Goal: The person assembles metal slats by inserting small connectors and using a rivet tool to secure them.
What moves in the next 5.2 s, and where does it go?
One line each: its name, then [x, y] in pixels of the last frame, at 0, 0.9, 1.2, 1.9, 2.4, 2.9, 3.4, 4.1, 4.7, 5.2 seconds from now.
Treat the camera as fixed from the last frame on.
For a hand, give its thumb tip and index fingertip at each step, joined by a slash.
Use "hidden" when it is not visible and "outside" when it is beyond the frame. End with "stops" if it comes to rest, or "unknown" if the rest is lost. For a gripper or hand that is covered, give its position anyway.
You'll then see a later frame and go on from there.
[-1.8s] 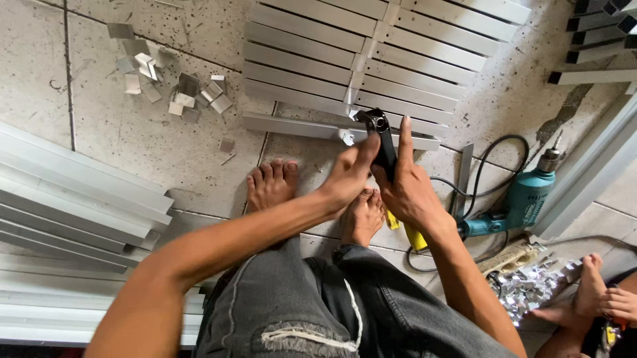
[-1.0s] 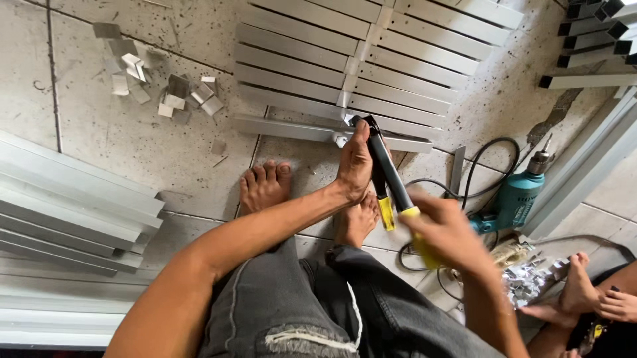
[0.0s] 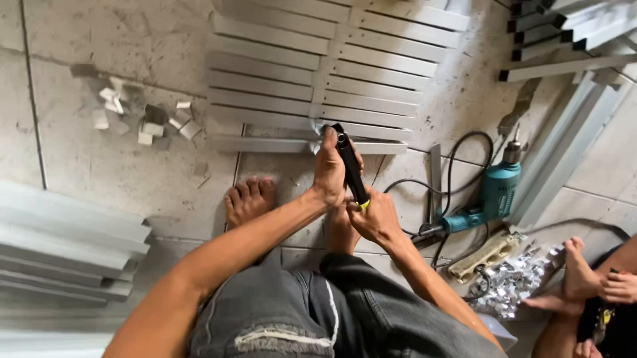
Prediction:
black hand riveter with yellow grips: [351, 169] [378, 168] [313, 140] [285, 180] [290, 180] [325, 183] [336, 198] [368, 175] [368, 165] [358, 162]
small metal angle bracket: hidden hidden hidden hidden hidden hidden [345, 133] hidden hidden [317, 118]
blind rivet: hidden hidden hidden hidden hidden [397, 172] [376, 184] [337, 126] [334, 118] [322, 118]
left hand: [330, 127]/[354, 149] [328, 133]/[353, 129] [320, 141]/[325, 135] [290, 198]/[276, 194] [302, 195]/[282, 187] [334, 191]/[320, 185] [351, 214]/[339, 203] [311, 124]/[306, 108] [318, 127]/[321, 127] [313, 122]/[318, 108]
right hand: [349, 203]/[357, 203] [362, 196]/[373, 210] [318, 211]/[325, 203] outside outside [419, 152]/[404, 162] [391, 192]/[385, 180] [354, 184]/[368, 173] [357, 178]/[369, 169] [348, 173]/[360, 164]

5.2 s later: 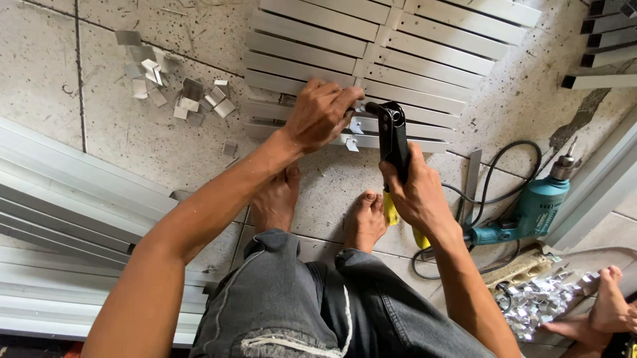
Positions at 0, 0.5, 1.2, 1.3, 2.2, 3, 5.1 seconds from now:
black hand riveter with yellow grips: [395, 157] [389, 148] [393, 150] [391, 150] [394, 148] [393, 149] [326, 169]
left hand: [351, 109]/[359, 95] [366, 146]/[362, 119] [375, 101]/[398, 138] [374, 103]/[399, 140] [371, 102]/[398, 130] [371, 103]/[393, 110] [334, 187]/[322, 177]
right hand: [383, 167]/[397, 160] [384, 160]/[399, 116] [389, 193]/[394, 196] [385, 196]/[396, 198] [379, 203]/[391, 201] [379, 200]/[394, 195] outside

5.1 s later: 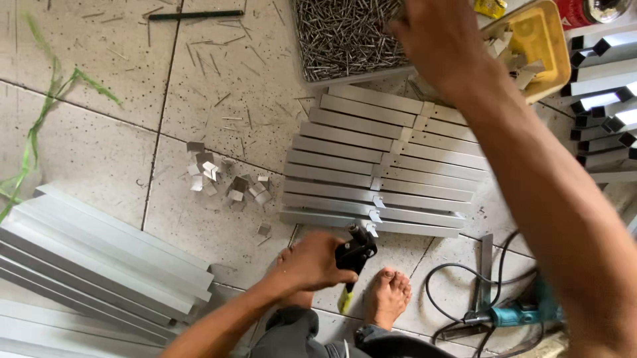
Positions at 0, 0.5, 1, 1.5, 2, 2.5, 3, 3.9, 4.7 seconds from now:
black hand riveter with yellow grips: [350, 261] [377, 266] [374, 271] [427, 301] [427, 252] [429, 246] [415, 241] [414, 236] [416, 233]
blind rivet: hidden [434, 279] [414, 266] [398, 256] [400, 205] [402, 198] [387, 198] [382, 197] hidden
left hand: [357, 279]/[346, 267] [376, 279]/[369, 268] [370, 283]/[365, 269] [445, 320]/[436, 282] [377, 194]/[379, 186] [377, 198]/[380, 201] [374, 194]/[383, 183] [372, 200]/[384, 182] [395, 191]/[421, 208]
right hand: [394, 39]/[410, 34] [439, 271]/[460, 273] [425, 282]/[448, 288] [396, 321]/[393, 298] [412, 258]/[426, 249] [417, 253]/[427, 246] [404, 250]/[415, 240] [401, 249]/[413, 242] [413, 265]/[429, 198]

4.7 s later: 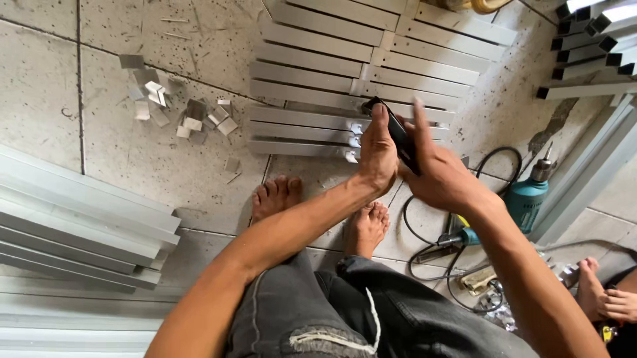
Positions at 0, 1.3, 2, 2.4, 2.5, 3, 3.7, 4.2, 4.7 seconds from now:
black hand riveter with yellow grips: [403, 144] [403, 146] [402, 154] [406, 152] [393, 152] [340, 126] [336, 175] [340, 189] [364, 190]
left hand: [379, 101]/[406, 120] [381, 104]/[403, 127] [379, 108]/[403, 123] [378, 108]/[401, 107] [380, 116]/[421, 120] [349, 160]/[353, 144] [342, 195]/[319, 188] [350, 206]/[335, 202] [361, 210]/[352, 198]
right hand: [401, 177]/[418, 99] [403, 197]/[410, 175] [395, 205]/[408, 202] [397, 194]/[412, 204] [380, 203]/[392, 212] outside outside [391, 97]/[398, 84] [425, 170]/[430, 152]

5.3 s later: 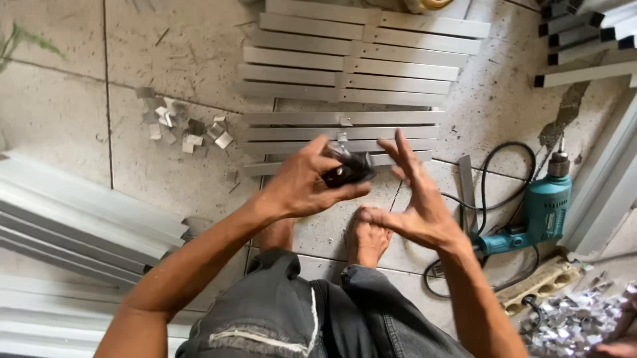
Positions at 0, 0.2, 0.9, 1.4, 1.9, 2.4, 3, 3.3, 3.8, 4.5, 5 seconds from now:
black hand riveter with yellow grips: [336, 175] [376, 185] [382, 142] [374, 136] [376, 127] [391, 125] [366, 134] [364, 132] [371, 134] stops
small metal angle bracket: [335, 94] [335, 94] [325, 97] [330, 95] [331, 91] [328, 93] [325, 96] [325, 96] [324, 85] [328, 96] [324, 93]
blind rivet: [353, 132] [352, 126] [347, 97] [337, 95] hidden hidden hidden hidden hidden hidden hidden
left hand: [365, 194]/[347, 182] [396, 185]/[393, 161] [331, 105]/[329, 95] [326, 90]/[336, 83] [337, 90]/[335, 81] [327, 107]/[334, 89] [328, 107]/[336, 88] [327, 108]/[332, 83] [350, 88]/[375, 116] [347, 92]/[374, 115] [346, 93]/[373, 112]
right hand: [359, 217]/[385, 137] [356, 203]/[351, 194] [375, 152]/[385, 144] [368, 148]/[378, 141] [373, 139]/[380, 135] [393, 143]/[389, 125] [357, 148]/[373, 144] [355, 145]/[367, 120] [364, 182]/[378, 159] [376, 181]/[387, 181] [364, 188]/[376, 187]

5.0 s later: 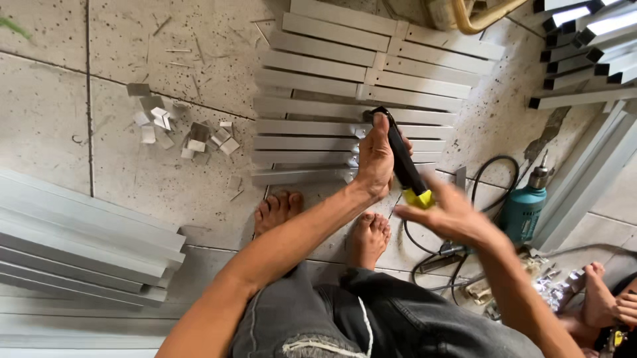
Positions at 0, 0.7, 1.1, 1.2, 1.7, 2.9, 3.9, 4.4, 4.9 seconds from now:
black hand riveter with yellow grips: [401, 159] [401, 165] [407, 164] [399, 162] [344, 133] [359, 186] [446, 207] [433, 165] [412, 146]
aluminium slat: [355, 111] [355, 115] [356, 127] stops
small metal angle bracket: [365, 115] [365, 120] [362, 131] stops
blind rivet: hidden hidden hidden hidden hidden [396, 156] [437, 151] [406, 104] [377, 98]
left hand: [378, 111]/[400, 131] [380, 116]/[401, 136] [387, 122]/[400, 126] [387, 124]/[412, 123] [359, 163]/[351, 148] [363, 213]/[348, 194] [406, 170]/[403, 145] [355, 112]/[363, 94] [363, 103]/[365, 98]
right hand: [392, 210]/[400, 207] [393, 213]/[404, 206] [396, 199]/[407, 206] [394, 201]/[403, 205] [381, 59]/[378, 67] [409, 155]/[404, 142] [406, 230]/[412, 199] [417, 176]/[423, 165] [401, 156]/[411, 144]

